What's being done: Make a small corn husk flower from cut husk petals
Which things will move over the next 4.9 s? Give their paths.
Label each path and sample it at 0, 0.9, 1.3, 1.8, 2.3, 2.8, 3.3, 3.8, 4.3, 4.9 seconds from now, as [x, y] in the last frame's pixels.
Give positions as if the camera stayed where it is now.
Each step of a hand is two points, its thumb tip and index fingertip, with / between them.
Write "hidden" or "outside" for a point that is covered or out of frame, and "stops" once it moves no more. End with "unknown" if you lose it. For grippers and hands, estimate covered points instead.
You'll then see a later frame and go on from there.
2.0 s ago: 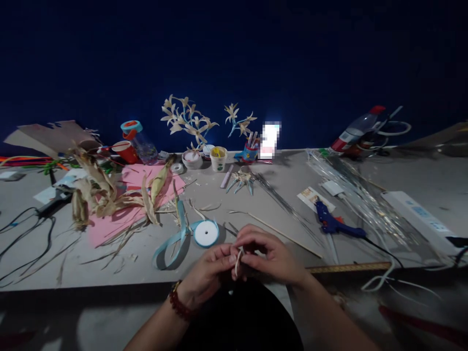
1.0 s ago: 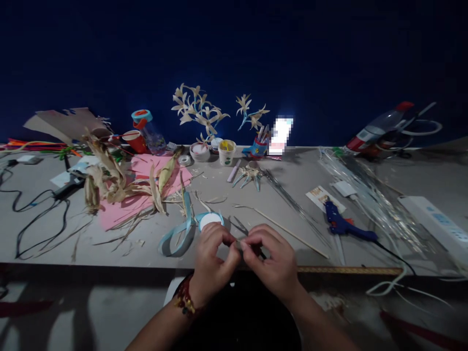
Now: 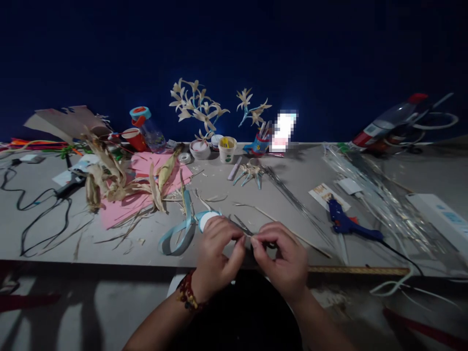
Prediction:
small corn husk petal: [248, 236] [244, 238] [265, 230] [259, 232] [265, 229] [244, 235] [251, 235] [243, 239] [244, 237] [244, 241]
left hand: [242, 240]/[245, 245] [237, 240]/[240, 249] [233, 241]/[236, 249] [232, 241]/[236, 249] [231, 240]/[235, 248] [240, 242]/[243, 240] [230, 239]/[235, 237] [237, 241]/[243, 246] [236, 241]/[241, 246] [231, 238]/[241, 239]
right hand: [256, 238]/[255, 243] [248, 238]/[245, 240] [265, 233]/[261, 234] [263, 233]/[259, 237] [265, 233]/[261, 236] [251, 237]/[248, 242] [255, 236]/[253, 242] [249, 238]/[246, 242] [252, 240]/[248, 239] [246, 244]/[247, 250]

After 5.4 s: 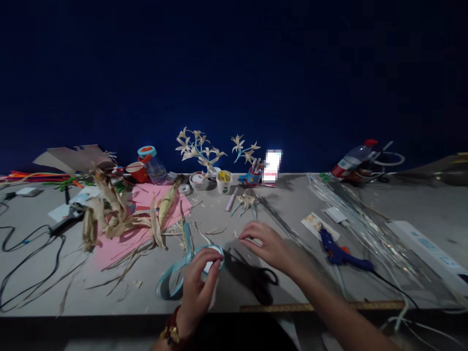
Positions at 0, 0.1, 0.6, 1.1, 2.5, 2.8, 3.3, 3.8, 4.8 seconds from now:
small corn husk petal: [237, 237] [232, 221] hidden hidden hidden hidden hidden hidden hidden
narrow corn husk strip: [203, 235] [203, 235] [203, 235] [203, 235] [203, 240] [210, 249] [224, 254] [230, 245] [220, 241]
black-handled scissors: [253, 272] [253, 272] [253, 272] [253, 272] [253, 272] [253, 272] [253, 272] [259, 272] [271, 271]
left hand: [218, 263]/[225, 261] [215, 264]/[222, 263] [196, 258]/[202, 258] [189, 258]/[195, 256] [199, 247]/[202, 245] [209, 246]/[206, 255] [215, 240]/[213, 247] [238, 254]/[235, 259] [223, 248]/[223, 253]
right hand: [241, 239]/[239, 241] [235, 224]/[233, 225] [222, 206]/[222, 206] [222, 205]/[221, 205] [204, 241]/[210, 250] [213, 249]/[214, 260] [231, 259]/[232, 267] [241, 258]/[239, 266] [272, 277]/[273, 279]

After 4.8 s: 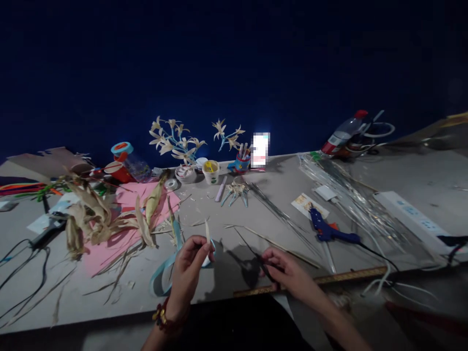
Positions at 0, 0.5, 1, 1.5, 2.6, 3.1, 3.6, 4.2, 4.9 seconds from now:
narrow corn husk strip: [208, 235] [223, 235] [222, 235] [220, 236] [200, 256] [217, 263] [229, 249] [216, 242] [214, 242]
black-handled scissors: [260, 258] [243, 268] [238, 264] [236, 263] [221, 245] [232, 242] [249, 236] [238, 260] [237, 263]
left hand: [209, 243]/[210, 247] [224, 246]/[224, 250] [224, 246]/[221, 250] [222, 245]/[220, 253] [201, 257]/[199, 262] [214, 251]/[214, 256] [225, 246]/[225, 250] [218, 240]/[216, 246] [217, 241]/[216, 248]
right hand: [261, 264]/[263, 265] [246, 283]/[248, 279] [238, 276]/[241, 278] [232, 274]/[239, 274] [209, 266]/[222, 255] [219, 266]/[228, 250] [227, 249]/[237, 240] [237, 282]/[243, 276] [230, 284]/[243, 276]

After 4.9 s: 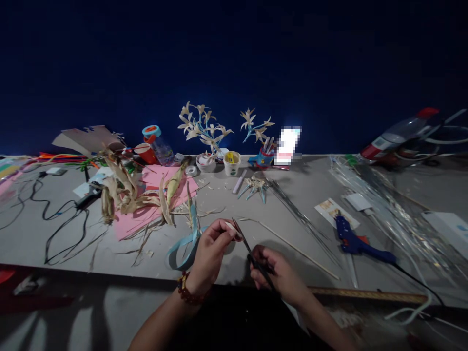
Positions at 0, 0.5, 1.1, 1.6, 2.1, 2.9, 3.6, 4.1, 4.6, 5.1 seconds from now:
narrow corn husk strip: [232, 230] [233, 231] [238, 239] [239, 240] [245, 247] [252, 248] [253, 248] [248, 240] [238, 229] [237, 227]
black-handled scissors: [252, 254] [255, 255] [255, 258] [256, 258] [263, 226] [272, 228] [272, 235] [271, 228] [261, 256] [256, 254]
left hand: [235, 230]/[233, 236] [238, 232]/[236, 236] [243, 240]/[237, 245] [244, 240]/[238, 245] [244, 250]/[244, 255] [248, 249]/[246, 251] [256, 246]/[248, 246] [249, 235]/[245, 238] [242, 229]/[239, 234] [240, 228]/[237, 233]
right hand: [244, 272]/[256, 268] [247, 270]/[262, 270] [249, 276]/[264, 272] [250, 272]/[267, 271] [242, 248]/[251, 233] [252, 249]/[261, 234] [251, 255]/[260, 241] [251, 247]/[260, 236] [257, 274]/[262, 269] [248, 274]/[258, 269]

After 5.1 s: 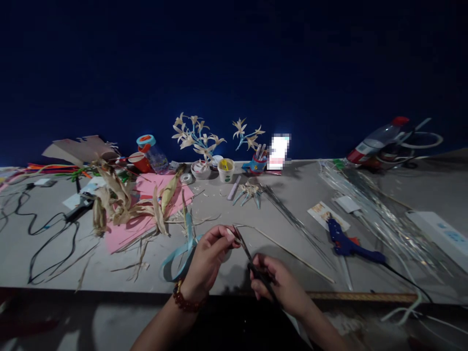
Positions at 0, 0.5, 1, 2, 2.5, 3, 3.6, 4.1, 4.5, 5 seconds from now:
narrow corn husk strip: [231, 235] [231, 235] [237, 242] [239, 247] [238, 249] [231, 255] [238, 249] [240, 251] [239, 247] [254, 245]
left hand: [234, 236]/[231, 241] [235, 235]/[231, 239] [241, 245]/[235, 248] [242, 247]/[236, 251] [238, 245]/[234, 249] [233, 247]/[230, 250] [237, 246]/[233, 249] [231, 252]/[239, 249] [237, 247]/[236, 253] [228, 243]/[231, 249]
right hand: [244, 282]/[254, 276] [242, 281]/[256, 276] [248, 286]/[264, 279] [245, 282]/[265, 278] [282, 269]/[274, 258] [275, 268]/[267, 249] [246, 256]/[244, 253] [244, 248]/[246, 261] [244, 246]/[242, 250] [256, 242]/[253, 250]

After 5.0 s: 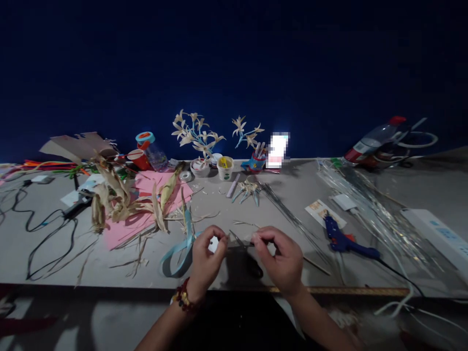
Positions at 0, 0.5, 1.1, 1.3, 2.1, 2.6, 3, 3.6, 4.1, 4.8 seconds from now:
narrow corn husk strip: [252, 240] [255, 241] [247, 242] [243, 242] [243, 245] [240, 242] [241, 238] [240, 238] [240, 238] [246, 242]
left hand: [228, 238]/[230, 244] [232, 236]/[234, 244] [235, 238]/[238, 244] [240, 241]/[243, 248] [237, 244]/[241, 253] [235, 242]/[237, 251] [232, 239]/[235, 249] [233, 241]/[236, 251] [235, 240]/[239, 245] [239, 239]/[242, 245]
right hand: [255, 237]/[252, 244] [259, 238]/[256, 244] [257, 240]/[255, 246] [250, 240]/[247, 240] [250, 243]/[246, 241] [246, 240]/[244, 245] [248, 238]/[244, 239] [250, 239]/[247, 241] [245, 238]/[243, 244] [254, 238]/[251, 243]

